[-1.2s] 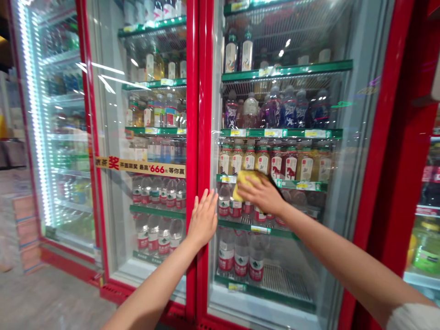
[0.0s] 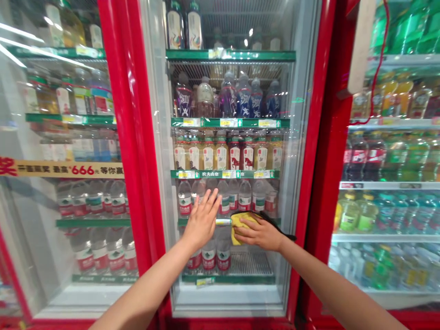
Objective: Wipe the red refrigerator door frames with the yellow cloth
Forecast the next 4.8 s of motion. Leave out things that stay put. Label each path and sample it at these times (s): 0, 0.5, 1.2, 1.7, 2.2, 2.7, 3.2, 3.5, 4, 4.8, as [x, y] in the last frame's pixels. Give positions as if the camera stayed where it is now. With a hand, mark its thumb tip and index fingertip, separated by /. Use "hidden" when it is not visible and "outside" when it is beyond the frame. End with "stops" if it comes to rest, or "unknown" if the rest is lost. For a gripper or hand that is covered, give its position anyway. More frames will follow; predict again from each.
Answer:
yellow cloth with black trim: [246, 225] [238, 199] [258, 171] [283, 171] [304, 169] [304, 165] [298, 211] [295, 236] [272, 221] [272, 213]
left hand: [211, 216]/[223, 196] [207, 211]/[209, 188] [220, 201]/[226, 179] [238, 200]/[245, 179] [248, 201]/[254, 181] [251, 206]/[255, 185] [242, 226]/[246, 204] [240, 228]/[243, 208] [237, 233]/[244, 214] unknown
right hand: [246, 237]/[235, 237] [234, 212]/[223, 207] [250, 184]/[242, 176] [274, 181]/[268, 167] [299, 175]/[301, 158] [298, 171]/[297, 155] [293, 222]/[288, 204] [291, 243]/[288, 225] [268, 230]/[260, 216] [268, 223]/[256, 208]

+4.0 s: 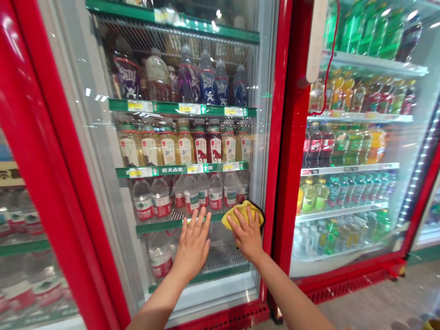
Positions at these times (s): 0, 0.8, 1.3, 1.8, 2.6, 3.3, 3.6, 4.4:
yellow cloth with black trim: [242, 216] [241, 209] [222, 209] [197, 218] [132, 235] [122, 235] [105, 220] [120, 252]
right hand: [239, 227]/[230, 214] [238, 219]/[225, 206] [218, 220]/[203, 209] [194, 231]/[173, 225] [124, 261]/[105, 257] [111, 255]/[92, 256] [99, 247]/[64, 246] [129, 276]/[99, 268]

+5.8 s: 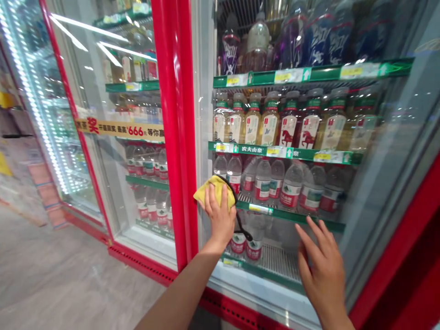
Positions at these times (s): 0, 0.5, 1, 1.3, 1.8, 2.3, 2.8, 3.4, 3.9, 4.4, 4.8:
yellow cloth with black trim: [216, 193] [225, 199] [255, 210] [286, 228] [312, 233] [334, 245] [365, 269] [362, 275] [342, 270] [314, 256] [292, 260]
left hand: [232, 207]/[225, 187] [241, 213]/[235, 192] [264, 229]/[273, 207] [292, 247]/[305, 226] [317, 256]/[336, 238] [338, 261]/[364, 251] [366, 279]/[394, 284] [357, 284]/[383, 288] [341, 282]/[364, 282] [315, 270]/[331, 259] [299, 273]/[311, 262]
right hand: [302, 245]/[295, 226] [328, 254]/[326, 232] [345, 258]/[338, 235] [356, 258]/[349, 235] [391, 270]/[375, 242] [425, 274]/[408, 251] outside outside outside/[439, 269] [393, 267]/[379, 253] [365, 262]/[359, 249]

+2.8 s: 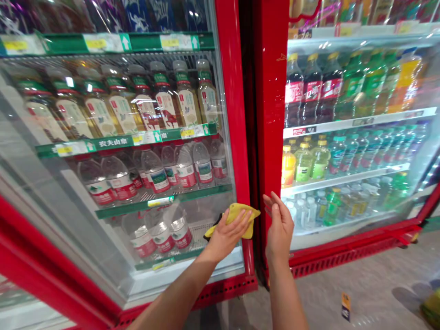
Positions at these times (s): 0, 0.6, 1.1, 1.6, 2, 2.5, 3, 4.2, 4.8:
yellow cloth with black trim: [239, 221] [240, 225] [234, 228] [212, 229] [197, 243] [174, 250] [140, 262] [89, 281] [77, 309]
left hand: [239, 228]/[254, 221] [237, 234]/[252, 227] [234, 238]/[246, 228] [216, 240]/[221, 226] [206, 250]/[209, 237] [185, 253]/[181, 241] [162, 258]/[147, 248] [114, 281]/[87, 277] [98, 300]/[86, 289]
right hand: [275, 204]/[271, 194] [275, 206]/[272, 198] [259, 210]/[260, 201] [228, 217]/[231, 208] [208, 225]/[214, 213] [182, 241]/[172, 234] [172, 249]/[157, 241] [140, 282]/[115, 279] [149, 279]/[125, 278]

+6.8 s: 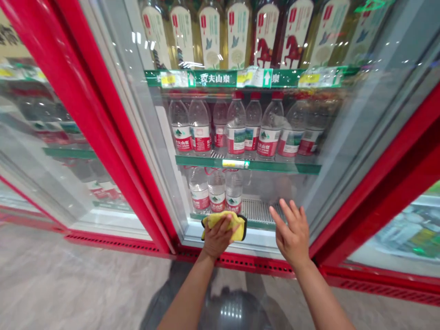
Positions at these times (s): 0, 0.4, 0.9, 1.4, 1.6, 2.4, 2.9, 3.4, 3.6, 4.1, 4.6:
yellow cloth with black trim: [224, 225] [246, 224] [257, 229] [283, 236] [303, 223] [301, 244] [286, 240] [260, 231] [245, 243] [223, 242] [208, 237]
left hand: [232, 231]/[239, 224] [253, 230]/[266, 225] [265, 235]/[280, 237] [289, 244]/[302, 243] [308, 238]/[323, 234] [304, 252]/[316, 252] [286, 251]/[300, 250] [262, 242]/[274, 239] [250, 247]/[260, 244] [226, 246]/[237, 245] [212, 246]/[222, 240]
right hand: [283, 224]/[272, 211] [291, 247]/[273, 231] [309, 257]/[295, 250] [314, 263]/[300, 252] [323, 267]/[311, 249] [347, 282]/[346, 264] [341, 284]/[340, 268] [314, 278]/[309, 263] [306, 277]/[301, 263] [275, 268]/[265, 252] [234, 244]/[228, 239]

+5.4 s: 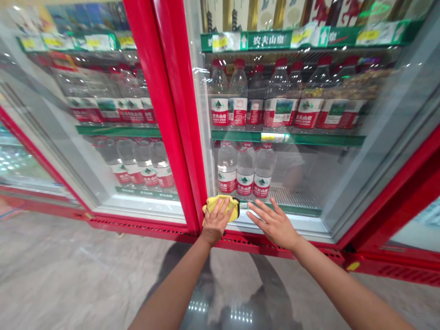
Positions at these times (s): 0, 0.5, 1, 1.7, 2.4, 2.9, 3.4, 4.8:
yellow cloth with black trim: [222, 208] [195, 184] [201, 229] [211, 192] [227, 210] [237, 201] [255, 201] [302, 216]
left hand: [226, 214]/[233, 204] [203, 197]/[209, 180] [201, 233]/[214, 229] [219, 203]/[220, 183] [229, 222]/[238, 209] [242, 213]/[252, 200] [258, 214]/[271, 202] [288, 225]/[311, 216]
right hand: [262, 220]/[246, 215] [250, 218]/[232, 214] [254, 222]/[237, 218] [254, 229]/[242, 226] [271, 240]/[261, 235] [289, 230]/[280, 224] [305, 227]/[296, 221] [326, 235]/[317, 218]

